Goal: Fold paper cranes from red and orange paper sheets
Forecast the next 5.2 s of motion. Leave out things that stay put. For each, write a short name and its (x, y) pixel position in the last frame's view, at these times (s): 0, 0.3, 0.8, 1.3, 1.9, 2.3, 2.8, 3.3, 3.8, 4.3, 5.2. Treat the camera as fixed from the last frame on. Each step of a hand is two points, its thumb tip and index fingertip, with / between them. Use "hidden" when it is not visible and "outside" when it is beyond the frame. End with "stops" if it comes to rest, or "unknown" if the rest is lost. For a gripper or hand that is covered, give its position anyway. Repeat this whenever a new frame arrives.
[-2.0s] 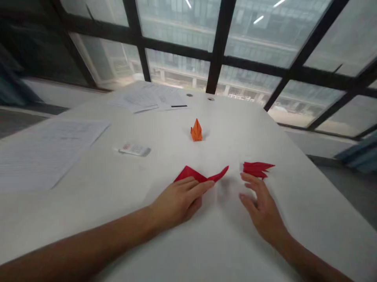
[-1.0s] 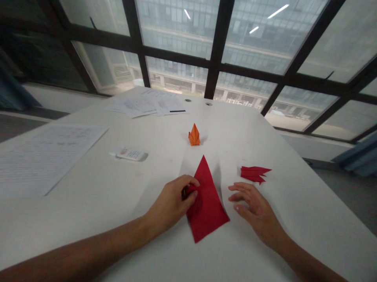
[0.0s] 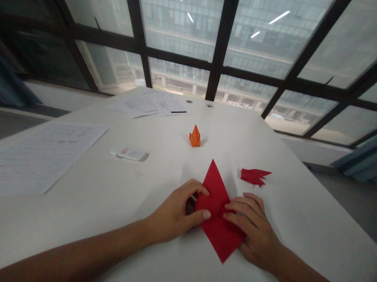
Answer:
red origami paper sheet: (219, 211) (216, 198) (219, 203) (222, 211) (216, 205) (218, 209) (219, 208) (215, 209) (221, 216) (214, 223) (212, 221)
left hand: (210, 214)/(209, 199) (206, 216)/(212, 190) (205, 210)/(212, 203) (208, 212)/(212, 193) (216, 218)/(214, 208) (220, 222)/(216, 208) (212, 213)/(217, 205) (208, 215)/(215, 193) (214, 226)/(222, 201) (203, 206)/(210, 188) (197, 223)/(208, 215)
right hand: (233, 229)/(224, 219) (235, 222)/(226, 214) (235, 212)/(233, 197) (225, 209)/(227, 210) (222, 211)/(219, 208) (223, 211)/(221, 207) (225, 207)/(226, 196) (220, 214)/(222, 200) (223, 220)/(223, 196) (228, 212)/(222, 199) (234, 233)/(218, 236)

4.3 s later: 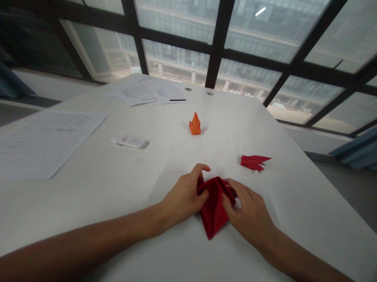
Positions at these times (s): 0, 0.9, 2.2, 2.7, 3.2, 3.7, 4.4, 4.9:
red origami paper sheet: (214, 204) (212, 203) (213, 201) (211, 199) (210, 197) (213, 194) (213, 194) (215, 198)
left hand: (204, 190)/(210, 173) (198, 205)/(208, 198) (204, 196)/(211, 178) (201, 191)/(211, 188) (195, 178)/(205, 176) (190, 187)/(206, 179) (206, 213)/(213, 199) (210, 228)/(221, 206)
right hand: (228, 194)/(222, 183) (233, 213)/(218, 215) (225, 212)/(218, 200) (234, 201)/(223, 194) (232, 195)/(226, 194) (236, 193)/(230, 192) (232, 197)/(225, 196) (230, 197)/(225, 190)

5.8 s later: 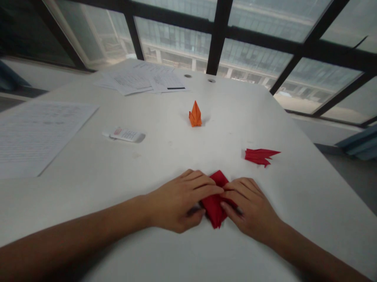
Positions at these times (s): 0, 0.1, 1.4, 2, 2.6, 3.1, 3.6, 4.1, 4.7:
red origami paper sheet: (217, 199) (215, 198) (217, 198) (217, 194) (216, 192) (217, 191) (218, 192) (218, 192) (213, 197)
left hand: (202, 213)/(224, 195) (193, 203)/(222, 185) (202, 211)/(215, 204) (221, 227)/(213, 209) (211, 226)/(216, 219) (211, 226)/(217, 221) (195, 190)/(212, 187) (203, 188)/(210, 188) (208, 187)/(208, 184)
right hand: (225, 201)/(221, 198) (226, 202)/(222, 199) (222, 216)/(218, 197) (224, 202)/(216, 194) (224, 202)/(216, 195) (226, 214)/(219, 210) (219, 221)/(223, 212) (218, 222)/(221, 208) (216, 237)/(209, 217)

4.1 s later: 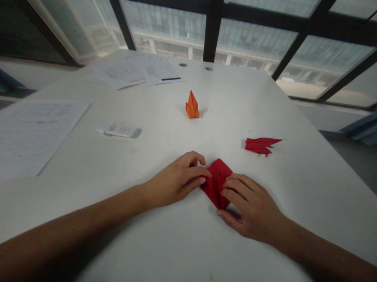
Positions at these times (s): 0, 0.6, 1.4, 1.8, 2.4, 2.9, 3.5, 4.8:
red origami paper sheet: (218, 183) (213, 188) (214, 191) (216, 192) (213, 196) (213, 200) (214, 206) (215, 210)
left hand: (203, 180)/(210, 179) (208, 179)/(208, 176) (210, 187)/(214, 166) (209, 190)/(216, 168) (209, 191)/(217, 174) (203, 183)/(209, 185) (214, 199)/(216, 188) (206, 190)/(207, 196)
right hand: (219, 211)/(222, 198) (217, 225)/(209, 208) (215, 227)/(212, 211) (229, 192)/(230, 177) (225, 190)/(222, 174) (224, 190)/(220, 188) (220, 206)/(217, 193) (230, 208)/(232, 212)

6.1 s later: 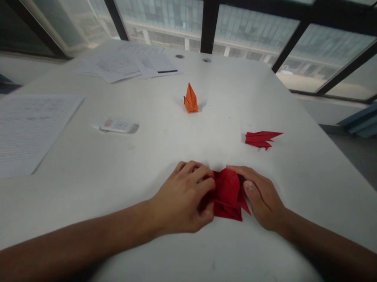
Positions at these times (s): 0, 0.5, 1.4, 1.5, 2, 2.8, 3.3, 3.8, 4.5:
red origami paper sheet: (226, 194) (228, 192) (217, 188) (216, 187) (216, 190) (212, 191) (215, 191) (219, 188) (221, 189)
left hand: (210, 203)/(211, 193) (214, 189)/(211, 189) (209, 170)/(211, 159) (213, 171)/(209, 160) (218, 172)/(210, 173) (213, 163)/(209, 155) (220, 170)/(208, 153) (214, 170)/(208, 165) (212, 174)/(213, 164)
right hand: (243, 183)/(228, 171) (245, 188)/(235, 161) (229, 186)/(224, 176) (228, 185)/(224, 175) (230, 186)/(224, 177) (224, 199)/(216, 179) (229, 184)/(225, 169) (231, 187)/(233, 173) (228, 176)/(227, 175)

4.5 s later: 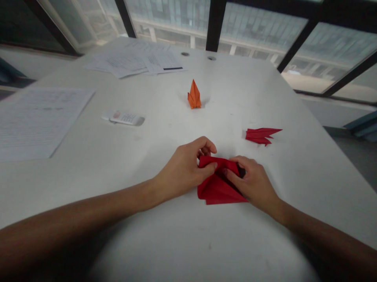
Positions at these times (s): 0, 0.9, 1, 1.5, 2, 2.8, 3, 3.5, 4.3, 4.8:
red origami paper sheet: (219, 180) (212, 174) (213, 174) (218, 178) (214, 177) (216, 182) stops
left hand: (211, 164)/(213, 156) (207, 155)/(205, 146) (206, 155)/(205, 146) (204, 160)/(207, 151) (201, 168)/(212, 168) (202, 177)/(195, 176) (206, 181)/(207, 181) (208, 182)/(196, 185) (196, 169)/(202, 164) (204, 165)/(205, 153)
right hand: (226, 170)/(226, 168) (229, 179)/(223, 177) (230, 173)/(223, 170) (237, 167)/(230, 166) (220, 198)/(219, 192) (226, 191)/(234, 200) (221, 189)/(223, 190) (225, 189)/(230, 195) (227, 185)/(223, 187) (223, 187)/(216, 175)

